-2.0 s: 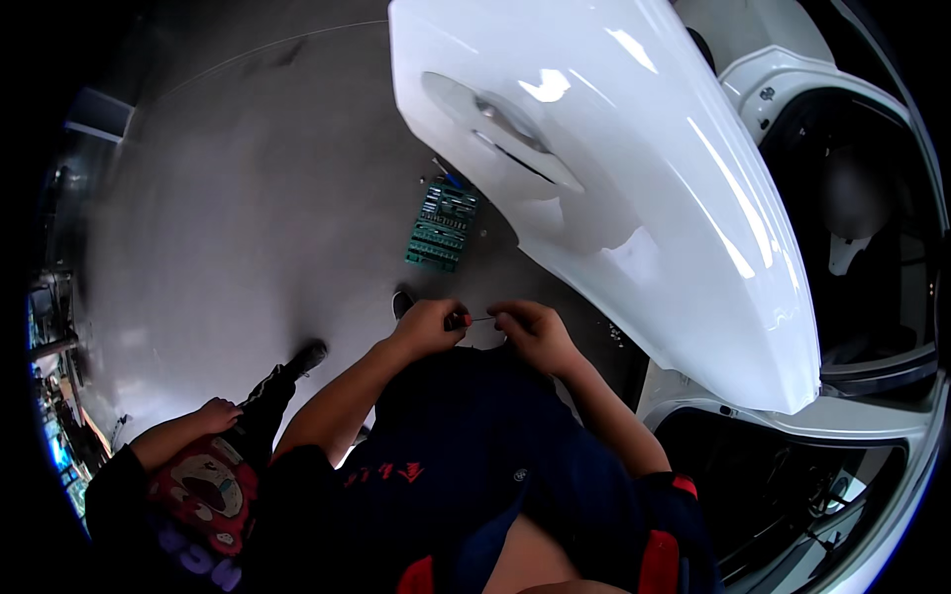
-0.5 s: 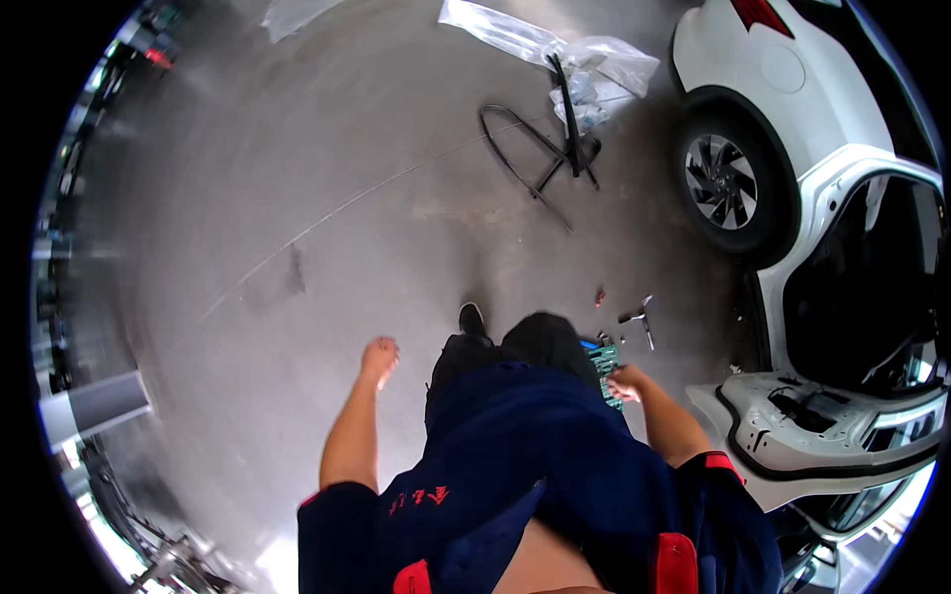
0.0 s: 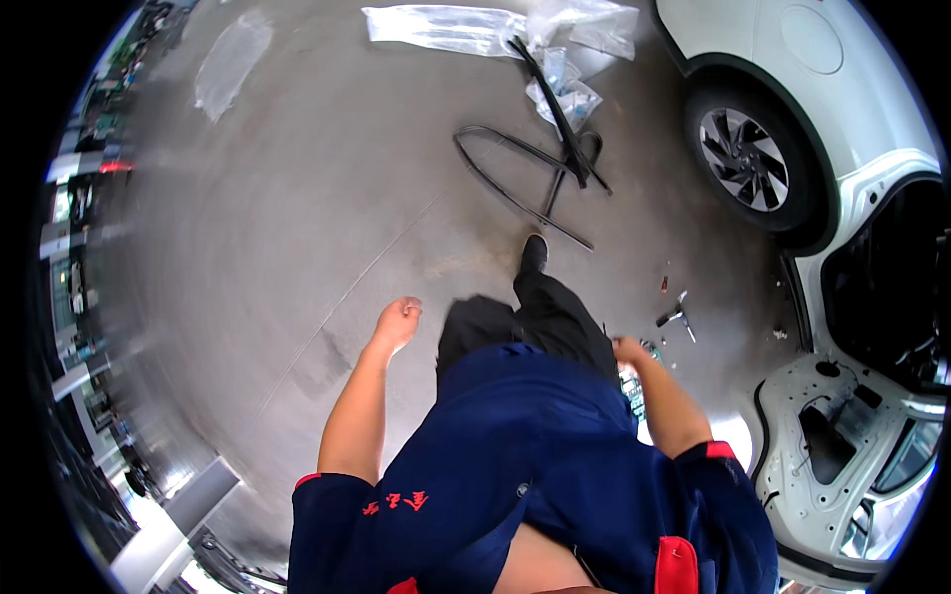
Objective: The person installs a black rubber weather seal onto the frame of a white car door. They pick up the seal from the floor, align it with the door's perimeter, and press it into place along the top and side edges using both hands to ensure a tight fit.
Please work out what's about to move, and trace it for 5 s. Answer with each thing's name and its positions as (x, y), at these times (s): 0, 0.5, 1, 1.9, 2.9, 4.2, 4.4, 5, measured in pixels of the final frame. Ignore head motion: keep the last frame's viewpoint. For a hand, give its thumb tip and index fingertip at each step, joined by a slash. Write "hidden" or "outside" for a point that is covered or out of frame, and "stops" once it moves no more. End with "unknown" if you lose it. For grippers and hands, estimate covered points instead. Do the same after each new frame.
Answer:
long black trim strip: (553, 107) (553, 107) (553, 107) (549, 119) (677, 300) hidden hidden hidden
left hand: (415, 307)/(418, 305) (415, 205)/(415, 211) (450, 211)/(451, 213) (448, 207)/(448, 209) (466, 133)/(460, 136) (440, 259)/(444, 265) stops
right hand: (604, 342)/(605, 341) (619, 226)/(614, 230) (571, 213)/(578, 215) (552, 173)/(559, 178) (572, 344)/(559, 353) (537, 245)/(538, 248) (522, 229)/(531, 227) (557, 190)/(559, 179)

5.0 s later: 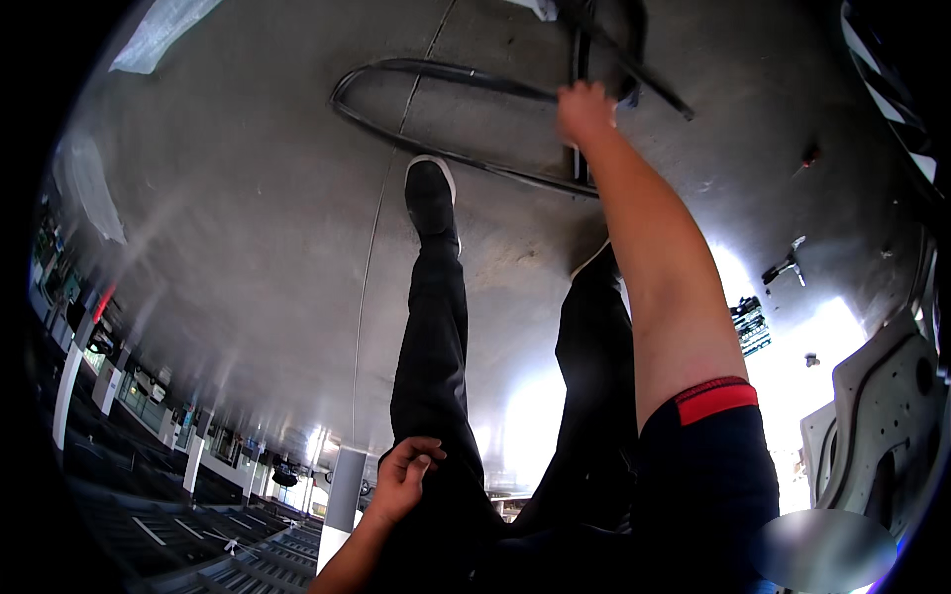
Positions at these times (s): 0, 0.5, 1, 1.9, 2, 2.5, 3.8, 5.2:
long black trim strip: (609, 45) outside (779, 186) hidden hidden hidden hidden hidden
left hand: (423, 461)/(436, 446) (433, 448)/(444, 438) (406, 399)/(418, 393) outside outside unknown
right hand: (571, 114)/(567, 85) (605, 104)/(610, 90) (654, 366)/(666, 346) outside outside unknown

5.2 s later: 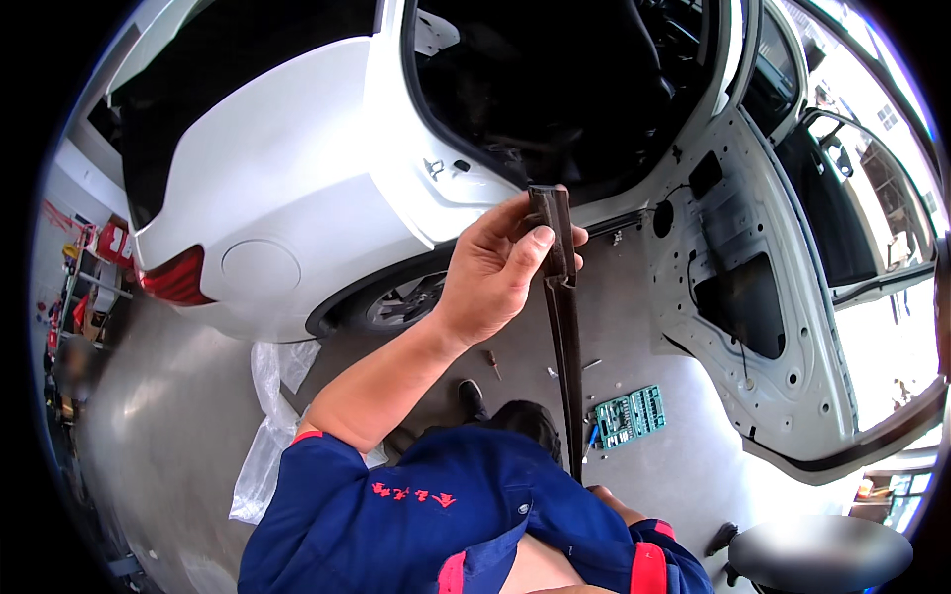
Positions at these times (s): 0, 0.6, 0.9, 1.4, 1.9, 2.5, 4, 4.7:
black rubber weather seal: (407, 473) (407, 473) (407, 473) (407, 473) (407, 473) (407, 473) (300, 493) (460, 559)
long black trim strip: (568, 349) (570, 265) (570, 211) (581, 166) (569, 162) hidden hidden hidden
left hand: (548, 229)/(561, 194) (570, 100)/(562, 74) (569, 62)/(566, 50) (524, 260)/(522, 258) (426, 431)/(429, 439) (444, 529)/(448, 526) (432, 549)/(418, 554) (434, 498)/(433, 480)
right hand: (583, 498)/(574, 495) (595, 446)/(583, 448) (600, 409)/(596, 410) (583, 195)/(589, 196) (562, 175)/(567, 178) (540, 356)/(543, 359) (317, 476)/(299, 475) outside

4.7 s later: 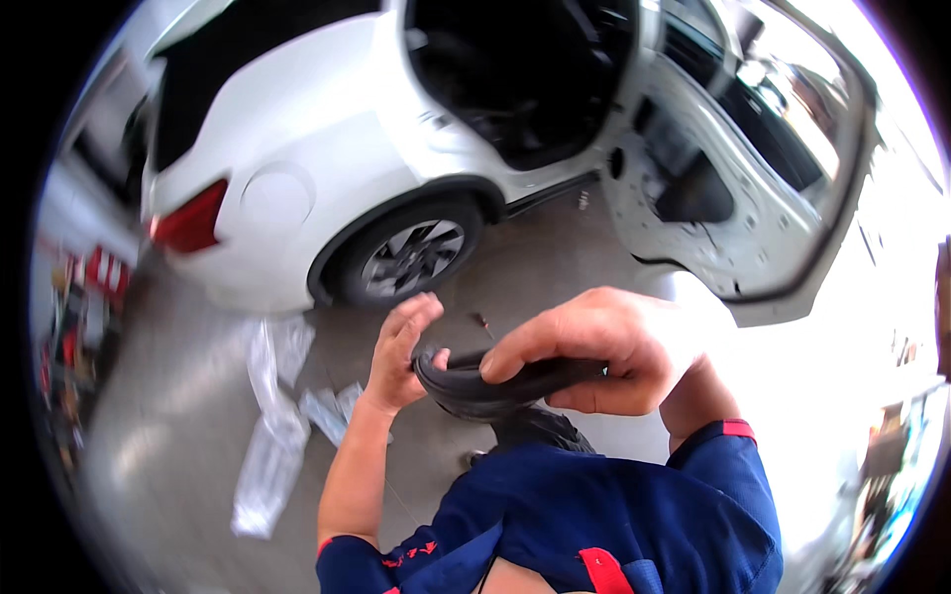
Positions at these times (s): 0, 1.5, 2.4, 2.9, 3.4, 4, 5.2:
black rubber weather seal: (483, 391) (703, 100) (721, 79) (741, 55) (788, 33) (775, 52) (672, 31)
left hand: (447, 360)/(445, 323) (632, 25)/(629, 35) (672, 65)/(682, 58) (635, 58)/(626, 58) (683, 19)/(678, 28) (681, 64)/(677, 64) (669, 10)/(675, 17)
right hand: (578, 402)/(514, 369) (709, 258)/(726, 257) (722, 24)/(721, 29) (825, 66)/(819, 81) (830, 83)/(833, 94) (793, 47)/(808, 62) (661, 31)/(672, 31)

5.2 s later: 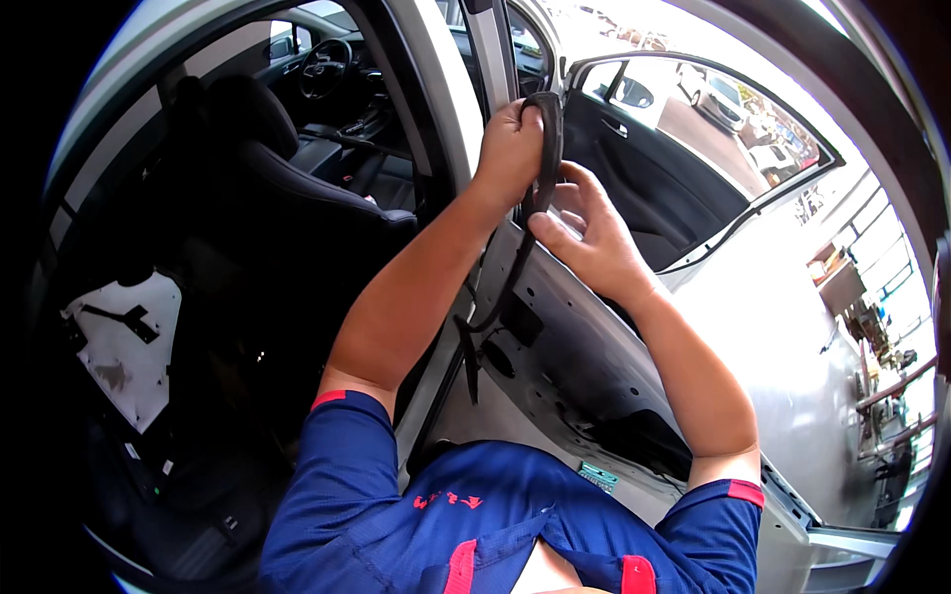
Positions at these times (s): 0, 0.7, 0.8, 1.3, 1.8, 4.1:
black rubber weather seal: (547, 156) (651, 148) (660, 154) (644, 122) (618, 101) (467, 208)
left hand: (533, 105)/(551, 119) (496, 41)/(441, 26) (507, 16)/outside outside outside (583, 80)/(583, 86)
right hand: (548, 211)/(558, 173) (613, 1)/(610, 8) (608, 3)/(602, 12) outside outside (480, 42)/(473, 7)

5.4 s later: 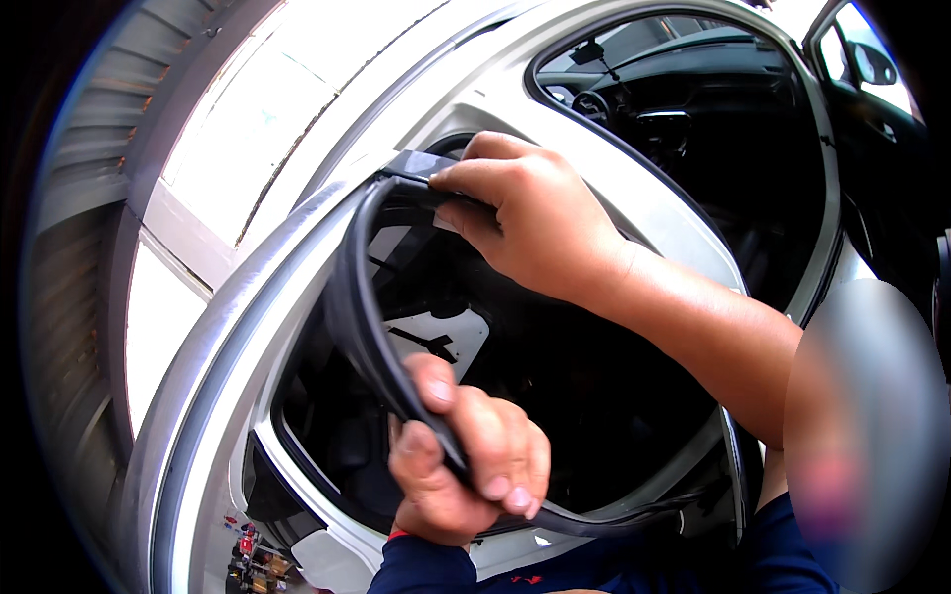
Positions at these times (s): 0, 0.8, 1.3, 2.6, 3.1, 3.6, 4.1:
black rubber weather seal: (354, 275) (398, 259) (377, 261) (311, 246) stops
left hand: (399, 423)/(447, 383) (448, 382)/(512, 411) (380, 386)/(467, 417) (264, 355)/(312, 397) (293, 386)/(326, 402) (292, 366)/(342, 399) (312, 373)/(350, 398)
right hand: (454, 208)/(444, 183) (438, 198)/(426, 177) (423, 191)/(411, 177) (475, 211)/(462, 174) (534, 239)/(517, 208) (548, 247)/(539, 215) (546, 236)/(552, 227)

